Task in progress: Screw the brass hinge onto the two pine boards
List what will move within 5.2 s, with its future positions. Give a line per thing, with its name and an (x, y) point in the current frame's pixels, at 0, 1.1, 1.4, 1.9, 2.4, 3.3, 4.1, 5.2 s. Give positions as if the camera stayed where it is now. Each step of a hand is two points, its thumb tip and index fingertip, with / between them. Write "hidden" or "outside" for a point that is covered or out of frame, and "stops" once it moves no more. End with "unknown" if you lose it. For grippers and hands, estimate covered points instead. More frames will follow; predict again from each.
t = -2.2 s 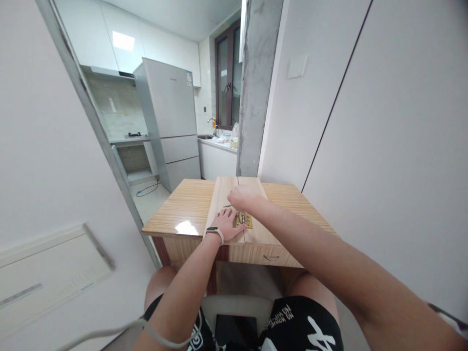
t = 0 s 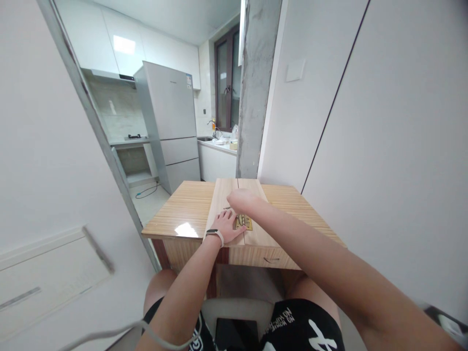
yellow and black screwdriver: hidden (275, 218) (276, 218) (275, 217) (272, 218) (272, 217) (258, 208) (256, 207)
left hand: (246, 227)/(238, 217) (236, 213)/(233, 208) (232, 208)/(233, 206) (233, 205)/(235, 207) (250, 216)/(252, 215) (250, 220)/(253, 222) stops
right hand: (234, 208)/(234, 205) (282, 213)/(278, 212) (284, 212)/(280, 211) (282, 211)/(277, 210) (278, 212)/(274, 210) (276, 212)/(272, 210) (264, 204)/(261, 205) (263, 205)/(256, 206)

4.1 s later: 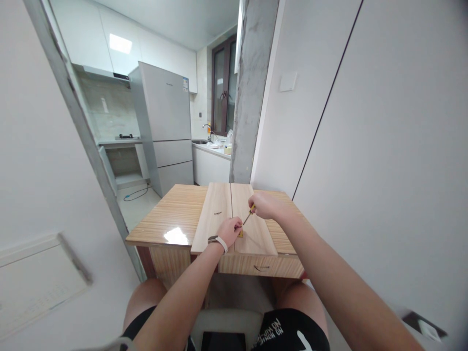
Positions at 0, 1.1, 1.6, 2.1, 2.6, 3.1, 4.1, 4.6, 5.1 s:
yellow and black screwdriver: (249, 215) (246, 214) (246, 210) (244, 208) (245, 209) (244, 209) (244, 205) stops
left hand: (240, 229)/(243, 226) (239, 229)/(243, 227) (239, 229)/(243, 227) (241, 228)/(243, 228) (246, 240)/(242, 223) (243, 242)/(239, 222) (246, 206)/(248, 195) stops
right hand: (255, 211)/(252, 212) (254, 212)/(246, 213) (251, 209)/(245, 208) (245, 204)/(245, 203) (244, 207)/(244, 208) (245, 208)/(243, 205) (237, 235)/(240, 225) unknown

